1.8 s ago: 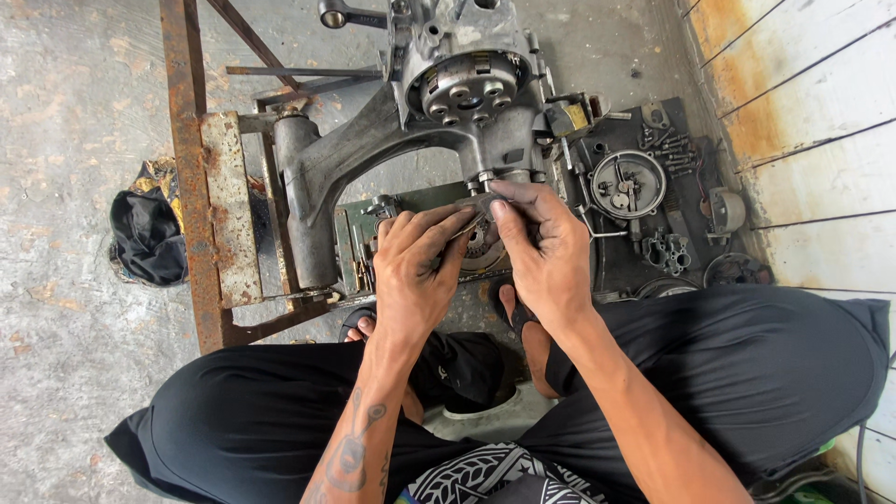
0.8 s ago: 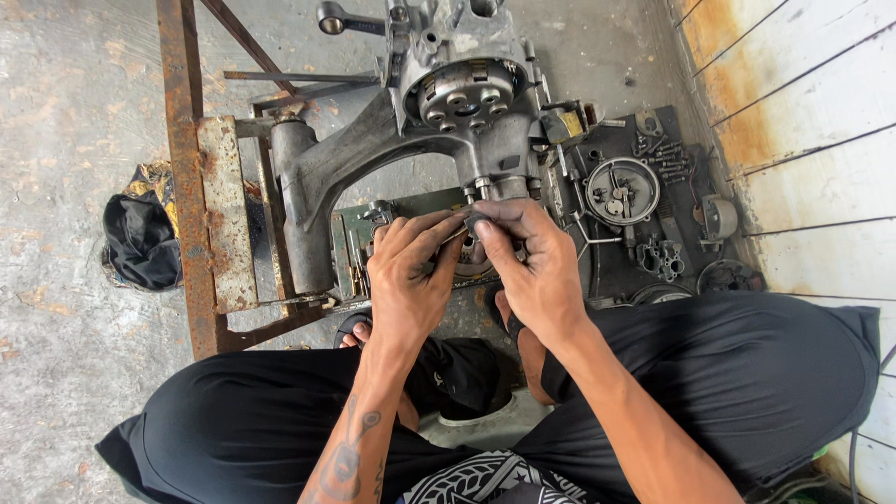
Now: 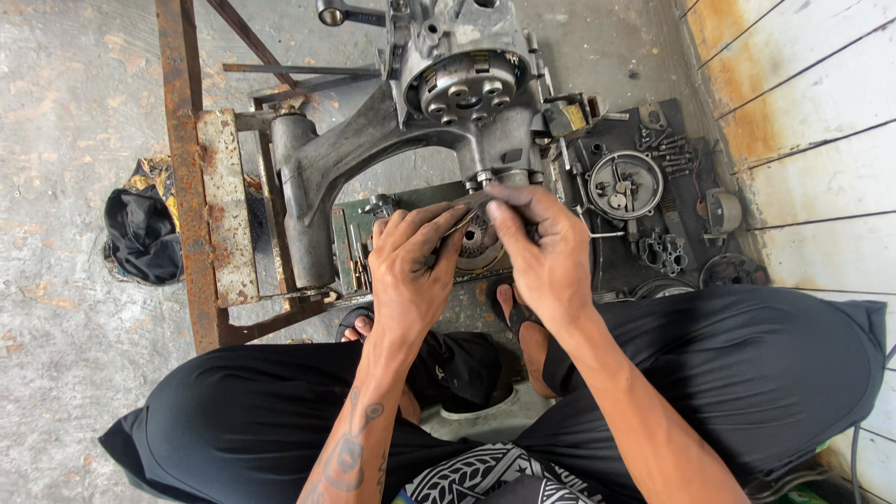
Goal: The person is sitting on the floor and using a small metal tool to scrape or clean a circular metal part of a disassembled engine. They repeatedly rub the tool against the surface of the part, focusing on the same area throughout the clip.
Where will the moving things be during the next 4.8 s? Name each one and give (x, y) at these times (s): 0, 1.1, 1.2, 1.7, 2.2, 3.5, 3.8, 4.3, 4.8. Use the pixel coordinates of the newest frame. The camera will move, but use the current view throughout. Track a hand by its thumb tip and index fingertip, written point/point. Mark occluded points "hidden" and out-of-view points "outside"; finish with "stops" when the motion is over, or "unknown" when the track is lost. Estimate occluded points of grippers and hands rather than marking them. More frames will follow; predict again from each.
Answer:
right hand: (496, 209)/(485, 193) (495, 210)/(483, 192) (490, 211)/(480, 192) (479, 218)/(471, 192) (494, 209)/(485, 186) (480, 222)/(472, 204) (480, 218)/(475, 197) stops

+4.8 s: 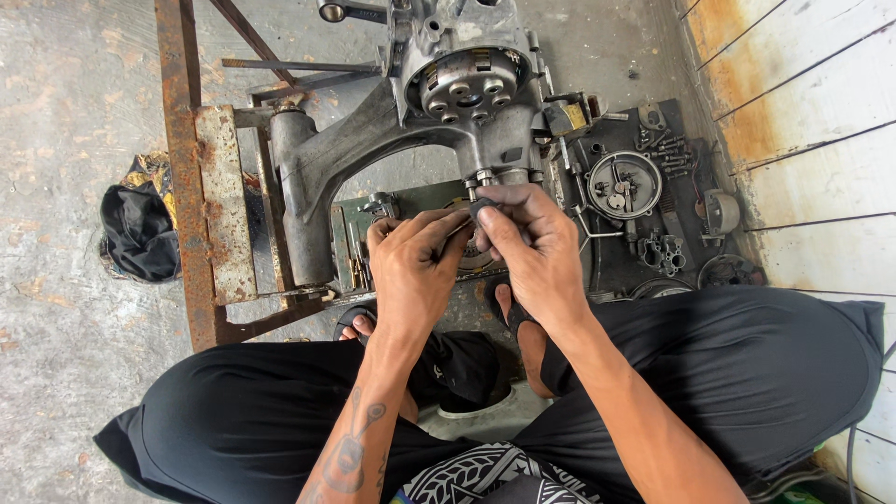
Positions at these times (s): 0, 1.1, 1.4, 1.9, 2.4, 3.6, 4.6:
ring-shaped clutch friction plate: (447, 234) (448, 229) (447, 230) (448, 230) (450, 225) (448, 236) (426, 213)
right hand: (484, 216)/(480, 192) (495, 201)/(497, 187) (481, 210)/(477, 196) (479, 210)/(472, 202) (497, 196)/(496, 185) (480, 206)/(474, 197) (484, 202)/(478, 191)

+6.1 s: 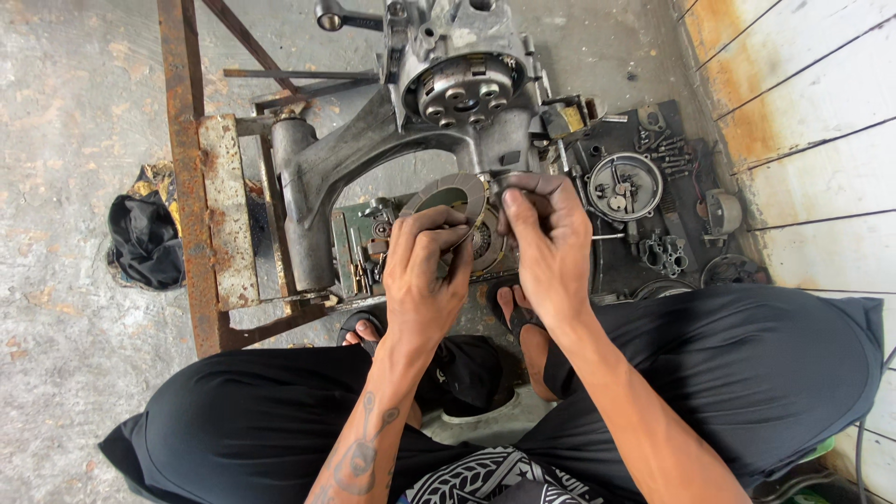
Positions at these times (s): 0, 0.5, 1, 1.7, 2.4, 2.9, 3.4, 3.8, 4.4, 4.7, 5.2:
ring-shaped clutch friction plate: (442, 220) (450, 235) (457, 233) (454, 228) (451, 231) (453, 233) (448, 235) (448, 226) (461, 221) (453, 222) (438, 221)
small dark piece of sandpaper: (504, 192) (488, 203) (500, 195) (496, 201) (490, 203) (484, 206) (486, 211) (486, 203) (507, 182) (510, 196) (502, 199)
left hand: (467, 229)/(464, 230) (468, 224)/(462, 226) (473, 226)/(465, 224) (466, 222)/(460, 217) (465, 222)/(463, 214) (471, 225)/(468, 225) (471, 221)/(467, 210) (463, 226)/(470, 208) (462, 223)/(468, 208) (463, 223)/(468, 208) (444, 216)/(448, 205)
right hand: (508, 197)/(503, 186) (492, 203)/(487, 193) (503, 197)/(498, 188) (496, 202)/(497, 191) (497, 207)/(494, 198) (483, 204)/(479, 195) (485, 204)/(472, 201) (491, 202)/(484, 191) (518, 192)/(510, 180) (511, 200)/(503, 205) (486, 222)/(472, 182)

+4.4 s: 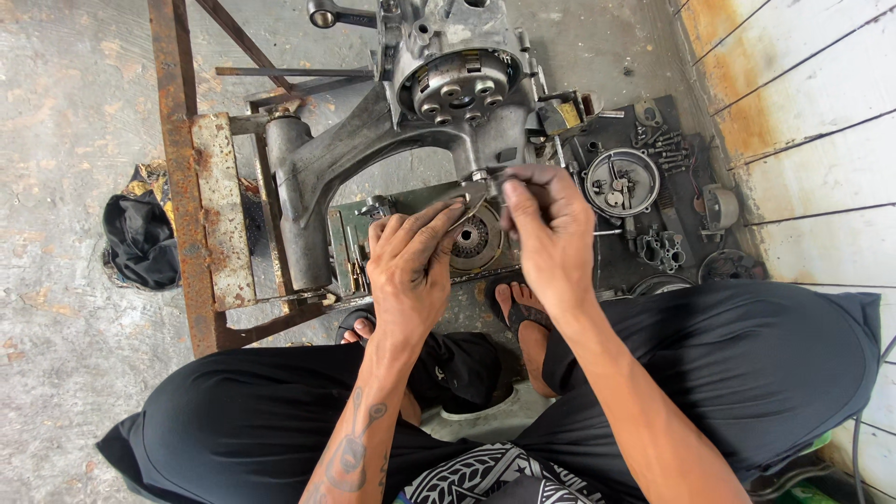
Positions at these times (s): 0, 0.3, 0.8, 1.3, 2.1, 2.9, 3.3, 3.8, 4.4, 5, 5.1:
ring-shaped clutch friction plate: (455, 221) (447, 223) (432, 222) (438, 225) (444, 231) stops
small dark piece of sandpaper: (501, 182) (503, 197) (496, 200) (488, 203) (483, 203) (469, 211) (478, 205) (464, 212) (473, 207) (480, 203) (465, 216)
left hand: (456, 224)/(462, 209) (457, 224)/(462, 209) (438, 217)/(442, 206) (450, 221)/(454, 205) (460, 229)/(448, 223) (454, 231)/(446, 232) stops
right hand: (511, 192)/(504, 180) (505, 201)/(497, 205) (480, 222)/(466, 183) (484, 208)/(491, 188) (481, 207)/(481, 190) (474, 215)/(468, 200) (484, 210)/(476, 194) (470, 218)/(465, 210) (476, 214)/(468, 203) (481, 205)/(480, 197) (464, 219)/(458, 210)

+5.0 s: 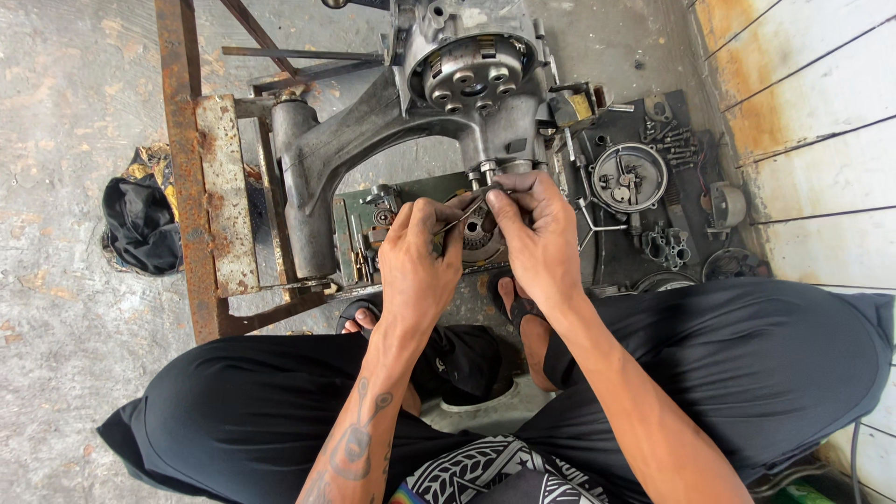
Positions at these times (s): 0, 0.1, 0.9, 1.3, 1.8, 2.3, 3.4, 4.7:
small dark piece of sandpaper: (491, 190) (476, 203) (483, 197) (493, 189) (496, 188) (497, 188) (488, 191) (502, 180)
left hand: (460, 220)/(453, 221) (461, 219)/(453, 218) (459, 219)/(456, 220) (458, 220)/(455, 221) (469, 220)/(464, 209) (463, 211)/(464, 204) (467, 208)/(470, 194) (466, 208)/(471, 195)
right hand: (492, 192)/(492, 184) (474, 207)/(469, 197) (486, 207)/(479, 198) (497, 199)/(490, 185) (497, 192)/(492, 182) (499, 192)/(494, 183) (492, 198)/(481, 179) (510, 187)/(495, 176)

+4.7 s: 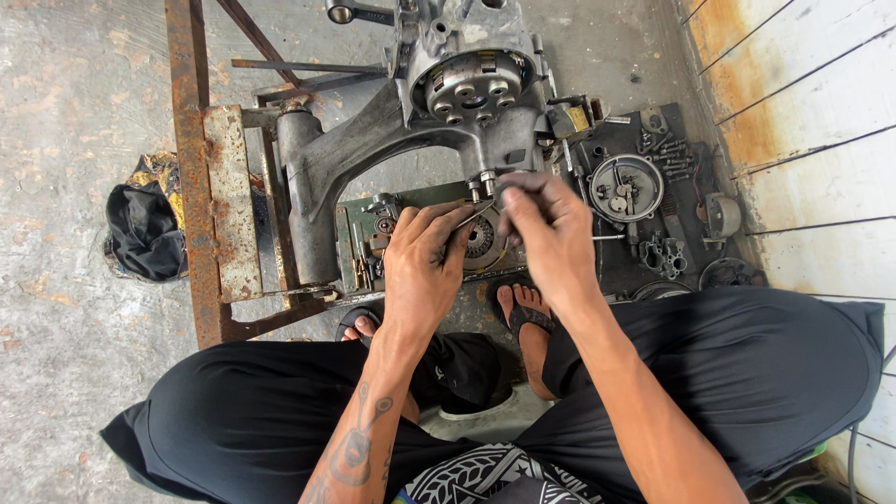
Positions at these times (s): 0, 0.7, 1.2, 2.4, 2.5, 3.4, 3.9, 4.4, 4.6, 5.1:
small dark piece of sandpaper: (503, 190) (500, 199) (497, 195) (491, 202) (495, 201) (498, 196) (496, 197) (489, 202) (481, 212) (482, 210)
left hand: (468, 218)/(473, 205) (468, 219)/(471, 210) (467, 218)/(471, 210) (471, 220)/(473, 202) (471, 220)/(471, 210) (469, 224)/(467, 218) (472, 218)/(469, 214) (466, 226)/(467, 220) stops
right hand: (510, 198)/(496, 186) (504, 202)/(494, 191) (505, 202)/(490, 191) (495, 205)/(487, 195) (498, 202)/(491, 190) (500, 198)/(493, 183) (501, 201)/(490, 184) (496, 207)/(486, 191) (486, 210)/(475, 196) (488, 209)/(473, 194)

